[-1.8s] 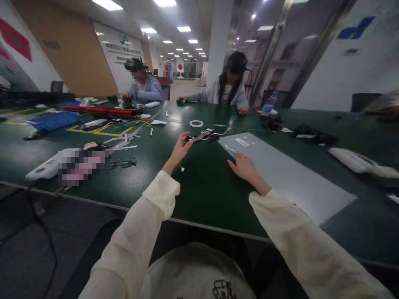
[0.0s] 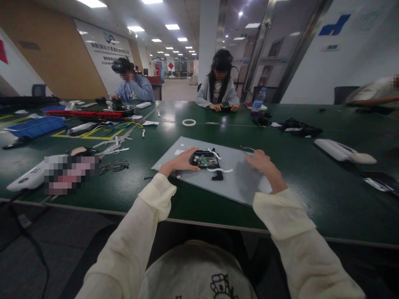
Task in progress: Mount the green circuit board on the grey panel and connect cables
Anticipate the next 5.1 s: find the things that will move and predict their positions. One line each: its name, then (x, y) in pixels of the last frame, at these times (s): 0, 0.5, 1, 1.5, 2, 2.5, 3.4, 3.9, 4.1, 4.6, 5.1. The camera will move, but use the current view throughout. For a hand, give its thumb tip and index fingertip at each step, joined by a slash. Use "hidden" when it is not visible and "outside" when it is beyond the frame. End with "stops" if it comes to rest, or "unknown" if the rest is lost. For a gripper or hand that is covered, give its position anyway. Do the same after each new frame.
grey metal panel: (213, 172) (207, 168) (203, 166) stops
white flat strip: (247, 149) (238, 143) (230, 143) (229, 143) (228, 143) (229, 144) (217, 143) (204, 156) (203, 153) (201, 154) (201, 158)
left hand: (199, 171)/(199, 148) (195, 171)/(194, 149) (195, 169)/(193, 148) (195, 169)/(194, 152) (193, 168)/(193, 154) (194, 166)/(194, 154) (194, 166)/(192, 150) (195, 150)/(197, 157) (199, 154)/(198, 163) (192, 150)/(192, 149) (193, 153)/(190, 154)
right hand: (245, 156)/(249, 154) (238, 155)/(242, 147) (234, 155)/(235, 145) (234, 155)/(235, 146) (235, 155)/(234, 146) (234, 155)/(234, 147) (229, 152)/(222, 146) (215, 161)/(207, 158) (215, 161)/(206, 158) (216, 161)/(210, 162) (217, 163)/(207, 159)

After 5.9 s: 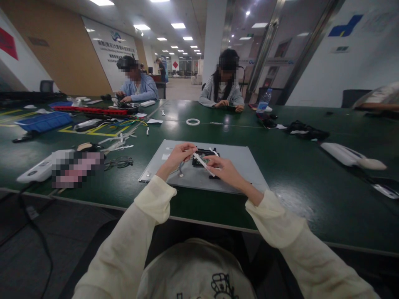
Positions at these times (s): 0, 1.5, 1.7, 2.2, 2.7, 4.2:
white flat strip: (201, 160) (191, 156) (189, 157) stops
left hand: (197, 150)/(196, 151) (192, 152)/(192, 151) (190, 150)/(189, 151) (188, 150)/(187, 152) (186, 151)/(187, 152) (185, 148)/(185, 149)
right hand: (208, 169)/(203, 159) (194, 165)/(190, 163) (194, 166)/(189, 164) (190, 169)/(188, 169) (189, 168)/(188, 170) (192, 163)/(189, 162)

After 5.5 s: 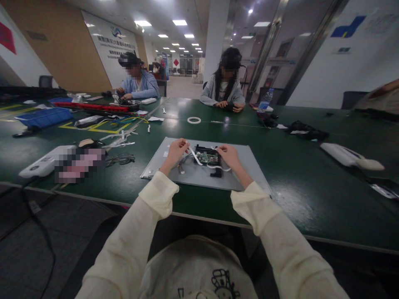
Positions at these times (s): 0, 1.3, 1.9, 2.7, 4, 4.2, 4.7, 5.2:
white flat strip: (195, 155) (218, 145) (218, 152) (219, 153) stops
white flat strip: (216, 149) (226, 138) (225, 145) (223, 146) (225, 144) (225, 144) (222, 143) (215, 149)
left hand: (190, 144)/(188, 147) (215, 137)/(213, 139) (215, 142)/(215, 143) (213, 145)/(214, 146) (219, 150)/(216, 148) (218, 151)/(215, 148) (214, 146)/(217, 143) (212, 145)/(208, 152)
right hand: (217, 149)/(217, 151) (231, 147)/(225, 147) (224, 156)/(224, 152) (223, 157)/(223, 153) (221, 154)/(226, 146) (220, 155)/(225, 146) (228, 146)/(229, 139) (222, 144)/(217, 145)

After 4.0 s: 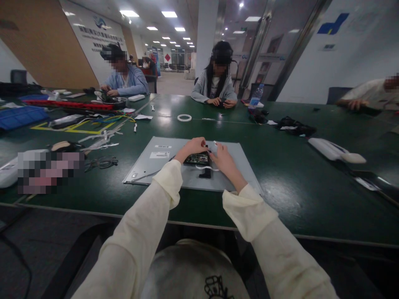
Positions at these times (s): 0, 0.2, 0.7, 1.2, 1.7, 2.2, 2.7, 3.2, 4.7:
white flat strip: (215, 143) (215, 143) (211, 141) (203, 149) (194, 142) (187, 142) (186, 147) stops
left hand: (209, 149)/(206, 146) (208, 150)/(205, 147) (203, 145)/(206, 142) (199, 145)/(196, 153) (191, 141)/(186, 148) (183, 143)/(181, 149) (183, 147)/(180, 150) (182, 148)/(180, 150) (177, 148)/(174, 147)
right hand: (211, 153)/(216, 144) (210, 155)/(215, 144) (218, 145)/(219, 137) (210, 144)/(206, 144) (199, 145)/(201, 148) (192, 144)/(194, 144) (193, 146)/(193, 147) (193, 147)/(193, 149) (214, 142)/(212, 141)

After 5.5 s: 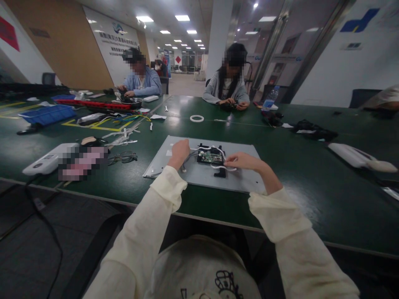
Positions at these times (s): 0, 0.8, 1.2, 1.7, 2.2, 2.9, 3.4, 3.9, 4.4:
grey metal panel: (210, 164) (210, 164) (210, 164) (210, 164) (210, 164) (210, 164) (210, 164) (210, 165) (224, 160)
green circuit board in black frame: (211, 157) (211, 157) (211, 157) (211, 157) (211, 157) (211, 157) (211, 157) (215, 155) (222, 148)
left hand: (186, 147)/(187, 145) (221, 155)/(221, 159) (221, 165)/(217, 169) (217, 163)/(219, 162) (217, 167)/(219, 163) (212, 165)/(214, 161) (210, 165)/(213, 162) (200, 147)/(201, 144) (199, 149)/(200, 145)
right hand: (225, 165)/(226, 166) (226, 167)/(226, 168) (228, 169)/(226, 169) (228, 168)/(226, 170) (226, 165)/(226, 166) (226, 168)/(232, 164) (234, 163)/(231, 162) (203, 188)/(198, 174) (206, 170)/(207, 158)

